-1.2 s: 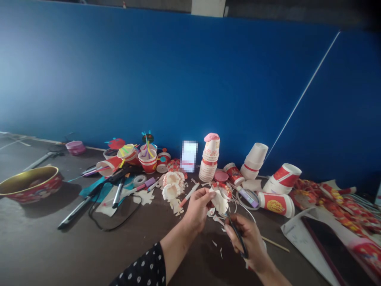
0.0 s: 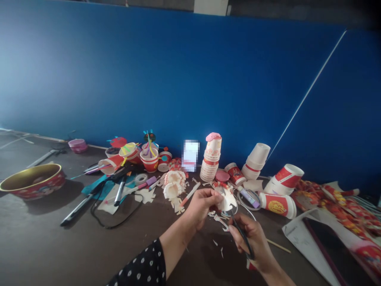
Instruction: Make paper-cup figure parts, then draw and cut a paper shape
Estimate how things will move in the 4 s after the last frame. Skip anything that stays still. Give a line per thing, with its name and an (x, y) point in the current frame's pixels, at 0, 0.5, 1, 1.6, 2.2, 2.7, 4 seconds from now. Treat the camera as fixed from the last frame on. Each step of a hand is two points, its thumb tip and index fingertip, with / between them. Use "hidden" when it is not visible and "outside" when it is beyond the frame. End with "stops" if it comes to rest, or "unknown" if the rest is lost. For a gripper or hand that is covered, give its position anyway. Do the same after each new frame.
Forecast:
white paper cutout: (226, 200) (226, 196) (230, 195) (222, 197) (221, 199) (219, 205) (220, 209)
left hand: (224, 196)/(220, 200) (226, 196)/(222, 201) (227, 196)/(223, 200) (219, 192)/(216, 196) (219, 193)/(216, 196) (219, 200)/(220, 200) (221, 204)/(221, 204)

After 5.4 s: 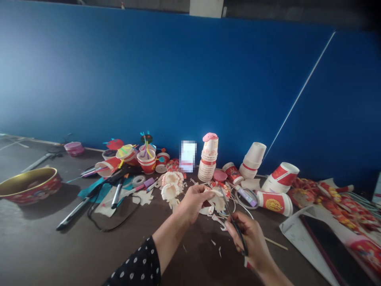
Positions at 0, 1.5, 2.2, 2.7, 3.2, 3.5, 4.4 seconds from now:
white paper cutout: (215, 197) (220, 199) (222, 200) (220, 200) (217, 201) (215, 202) (211, 204)
left hand: (217, 192)/(211, 195) (222, 194)/(212, 200) (225, 197)/(218, 199) (223, 195)/(218, 197) (219, 195)/(215, 200) (218, 196)/(215, 199) (213, 198)/(211, 198)

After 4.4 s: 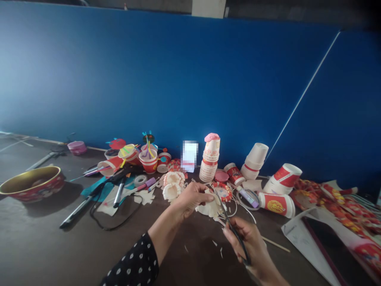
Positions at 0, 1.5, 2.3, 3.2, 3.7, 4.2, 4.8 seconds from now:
black-handled scissors: (230, 224) (235, 220) (238, 219) (237, 220) (232, 221) (233, 223) (233, 224)
white paper cutout: (213, 204) (215, 193) (218, 215) (218, 193) (215, 188) (218, 191) (220, 193)
left hand: (215, 199)/(213, 198) (212, 191)/(209, 192) (222, 207)/(222, 205) (225, 198)/(223, 200) (221, 192)/(214, 194) (225, 197)/(217, 195) (226, 195)/(219, 198)
right hand: (221, 227)/(227, 235) (224, 222)/(228, 224) (228, 217)/(230, 221) (228, 218)/(228, 222) (225, 228)/(226, 229) stops

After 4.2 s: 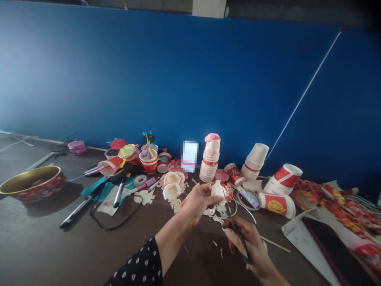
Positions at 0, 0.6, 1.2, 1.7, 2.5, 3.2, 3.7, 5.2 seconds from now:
white paper cutout: (218, 191) (220, 193) (224, 199) stops
left hand: (226, 198)/(217, 195) (226, 196)/(219, 198) (231, 201)/(226, 200) (232, 201)/(227, 203) (232, 200)/(226, 203) (225, 195)/(219, 198) (224, 197)/(220, 198) (226, 193)/(218, 194)

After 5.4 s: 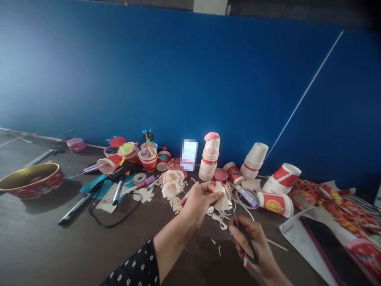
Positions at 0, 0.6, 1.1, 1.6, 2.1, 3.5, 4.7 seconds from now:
white paper cutout: (221, 198) (221, 199) (223, 201) (223, 202) (230, 203) (230, 194) (226, 197)
left hand: (226, 192)/(217, 194) (221, 188)/(215, 192) (224, 191)/(216, 194) (224, 191)/(218, 192) (226, 196)/(221, 198) (229, 200)/(223, 203) (228, 203)/(222, 207)

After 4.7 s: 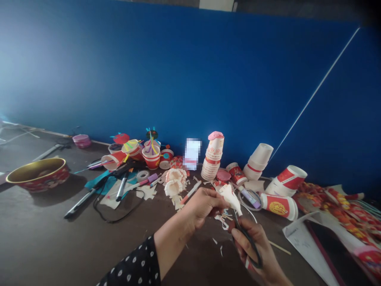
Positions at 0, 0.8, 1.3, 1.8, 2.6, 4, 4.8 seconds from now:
black-handled scissors: (239, 226) (250, 215) (254, 218) (263, 218) (253, 218) (240, 226) (239, 226)
white paper cutout: (230, 198) (230, 203) (238, 214) (240, 214) (248, 226) (233, 198) (231, 197)
left hand: (232, 204)/(225, 208) (228, 208)/(222, 207) (234, 212)/(229, 213) (239, 207)/(231, 208) (245, 218)/(240, 219) (231, 195)/(222, 195) (228, 194)/(222, 195)
right hand: (230, 228)/(229, 234) (242, 218)/(237, 216) (242, 218)/(244, 221) (251, 218)/(247, 214) (247, 226)/(249, 214) (237, 232)/(232, 234) (237, 231)/(231, 232)

